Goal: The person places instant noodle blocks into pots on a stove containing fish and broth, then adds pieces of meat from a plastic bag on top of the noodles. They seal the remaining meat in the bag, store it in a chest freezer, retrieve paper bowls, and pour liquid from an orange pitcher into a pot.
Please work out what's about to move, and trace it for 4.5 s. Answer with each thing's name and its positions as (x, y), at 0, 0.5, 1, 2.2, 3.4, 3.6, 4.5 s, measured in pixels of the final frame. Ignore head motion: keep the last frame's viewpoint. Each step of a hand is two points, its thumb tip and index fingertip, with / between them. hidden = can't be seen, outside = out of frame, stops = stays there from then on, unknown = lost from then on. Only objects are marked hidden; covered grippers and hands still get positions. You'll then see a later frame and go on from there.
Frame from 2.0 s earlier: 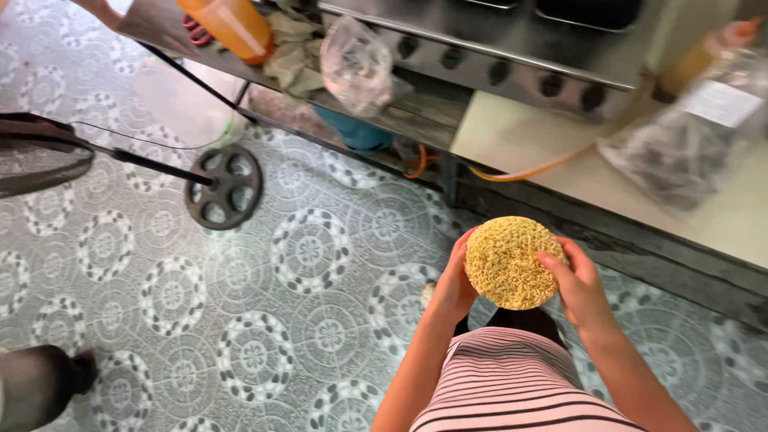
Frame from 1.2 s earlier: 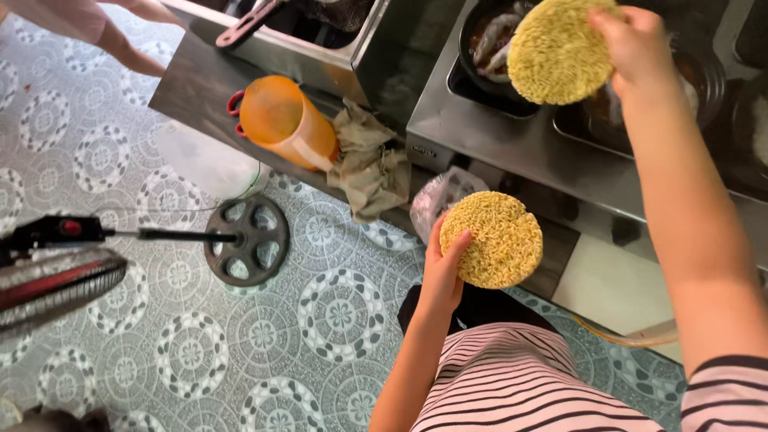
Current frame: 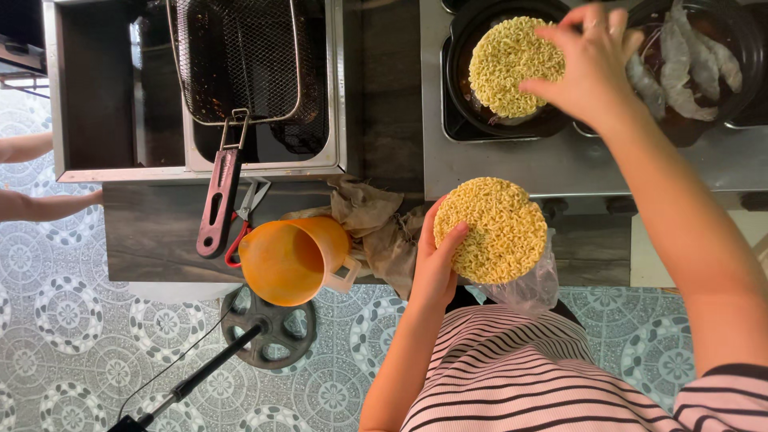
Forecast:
round instant noodle block: (517, 66) (507, 69) (507, 89) stops
round instant noodle block: (490, 230) (497, 208) (540, 238) (646, 65) (679, 87) stops
round instant noodle block: hidden hidden hidden (652, 230) (759, 256) outside outside
left hand: (462, 225)/(453, 196) (469, 204)/(460, 177) (476, 210)/(505, 194) (605, 227)/(584, 198) (683, 218)/(695, 210) (720, 213)/(743, 218) (746, 204)/(747, 205)
right hand: (530, 93)/(546, 43) (512, 96)/(523, 43) (554, 218)/(571, 192) (683, 32)/(692, 22) outside outside outside

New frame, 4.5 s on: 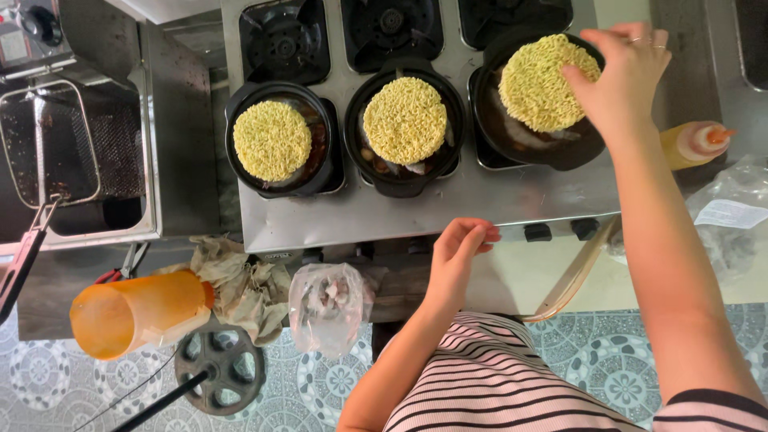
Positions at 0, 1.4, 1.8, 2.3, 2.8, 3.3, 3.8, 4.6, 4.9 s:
round instant noodle block: (548, 83) hidden hidden hidden hidden (515, 113) stops
small clear plastic bag of meat: (328, 307) (328, 307) (348, 291) (351, 289) (357, 291) (377, 290) (350, 304) stops
pinkish piece of raw meat: hidden hidden hidden hidden hidden hidden (357, 302) (315, 254) (280, 161)
left hand: (479, 228)/(488, 228) (329, 312)/(321, 303) (322, 322)/(312, 286) (321, 320)/(311, 286) (318, 325)/(307, 288) (339, 323)/(332, 287) (347, 311)/(322, 284) (326, 274)/(312, 258) (295, 174)/(277, 164)
right hand: (573, 79)/(584, 51) (352, 273)/(347, 271) (359, 293)/(348, 278) (345, 295)/(329, 287) (349, 283)/(343, 278) (374, 281)/(373, 274) (360, 291)/(357, 286) (327, 225)/(319, 222) (290, 131)/(283, 128)

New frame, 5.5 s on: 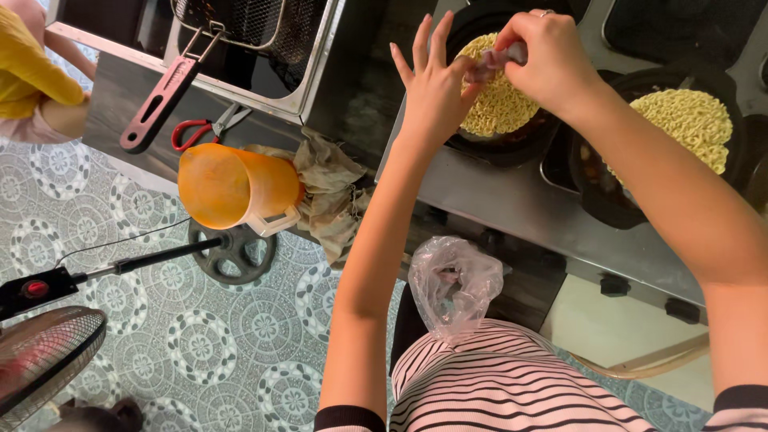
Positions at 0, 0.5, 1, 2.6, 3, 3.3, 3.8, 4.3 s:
small clear plastic bag of meat: (455, 283) (455, 283) (455, 283) (455, 283) (455, 283) (463, 286) (468, 284) (478, 279)
pinkish piece of raw meat: (487, 65) (490, 73) (495, 69) (507, 86) (500, 89) stops
pale strip of raw meat: hidden hidden (519, 45) hidden (547, 124) hidden hidden hidden
left hand: (478, 85)/(467, 75) (475, 86)/(469, 72) (486, 83)/(485, 64) (515, 85)/(497, 65) (463, 161)/(455, 138) (459, 289)/(456, 278) (425, 297)/(443, 260) (439, 304)/(456, 263)

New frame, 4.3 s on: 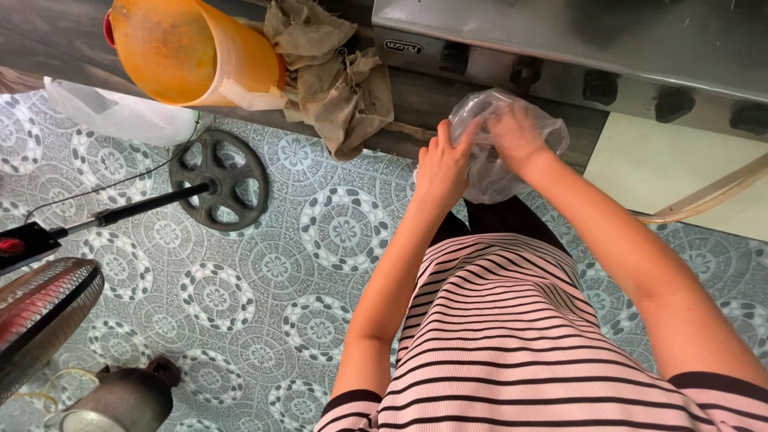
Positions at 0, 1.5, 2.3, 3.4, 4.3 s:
small clear plastic bag of meat: (499, 144) (558, 128) (532, 140) (526, 153) (554, 153)
left hand: (460, 175)/(478, 117) (655, 70)/(674, 43) (516, 136)/(525, 122) (488, 169)/(503, 134) (634, 92)/(640, 59)
right hand: (500, 135)/(494, 118) outside (555, 135)/(547, 128) (513, 156)/(510, 150) outside

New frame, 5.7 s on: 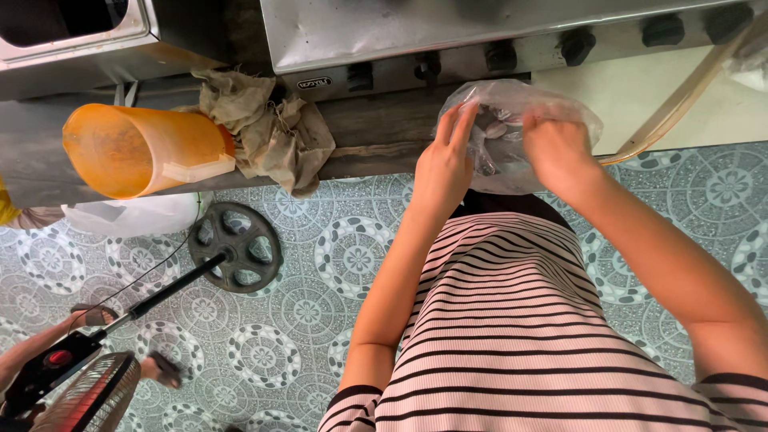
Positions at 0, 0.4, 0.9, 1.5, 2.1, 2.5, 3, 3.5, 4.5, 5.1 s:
small clear plastic bag of meat: (514, 136) (520, 128) (525, 126) (514, 129) (508, 124) (514, 127) (510, 127) (506, 128) (482, 130) (494, 119)
left hand: (460, 158)/(471, 103) (491, 151)/(509, 100) (483, 132)/(494, 88) (506, 153)/(510, 109) (494, 144)/(495, 113) (489, 148)/(492, 124) (502, 153)/(499, 112) (458, 140)/(467, 122) (440, 130)/(434, 126) (431, 118)/(429, 115)
right hand: (526, 146)/(526, 120) (511, 106)/(509, 92) (504, 126)/(507, 109) (507, 153)/(502, 114) (506, 144)/(506, 112) (508, 150)/(502, 123) (516, 139)/(505, 106) (525, 134)/(529, 106) (470, 136)/(447, 112) (480, 119)/(475, 108)

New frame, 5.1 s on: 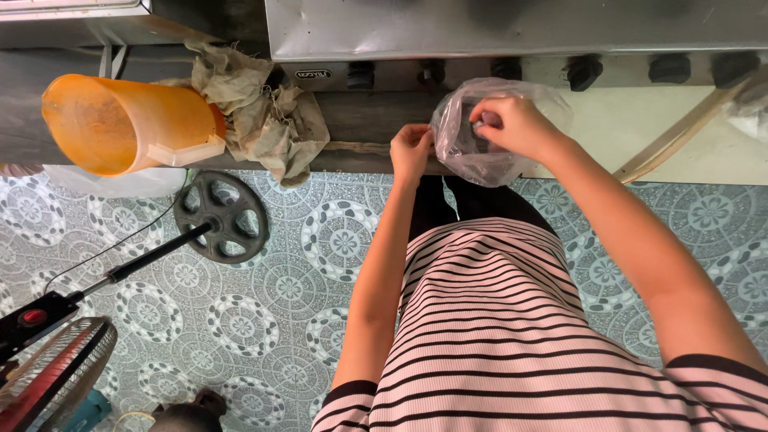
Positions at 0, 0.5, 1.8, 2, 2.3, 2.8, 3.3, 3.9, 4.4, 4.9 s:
small clear plastic bag of meat: (494, 130) (487, 135) (499, 132) (517, 133) (555, 130) (591, 130) (581, 126) (569, 126) (580, 130) (607, 135)
purplish lump of raw meat: (487, 121) (502, 126) (507, 131) (526, 133) (568, 134) (615, 127) (598, 131) (581, 135) (591, 144) (643, 144)
left hand: (431, 123)/(429, 118) (459, 127)/(459, 115) (497, 141)/(495, 112) (518, 148)/(513, 115) (561, 151)/(553, 121) (604, 152)/(596, 121) (593, 151)/(589, 122) (571, 152)/(567, 137) (596, 167)/(588, 138) (627, 132)/(621, 144)
right hand: (480, 131)/(476, 119) (507, 127)/(495, 115) (508, 146)/(510, 114) (527, 150)/(525, 118) (569, 153)/(559, 119) (610, 147)/(611, 111) (597, 153)/(602, 112) (576, 147)/(580, 117) (588, 156)/(590, 125) (625, 160)/(625, 129)

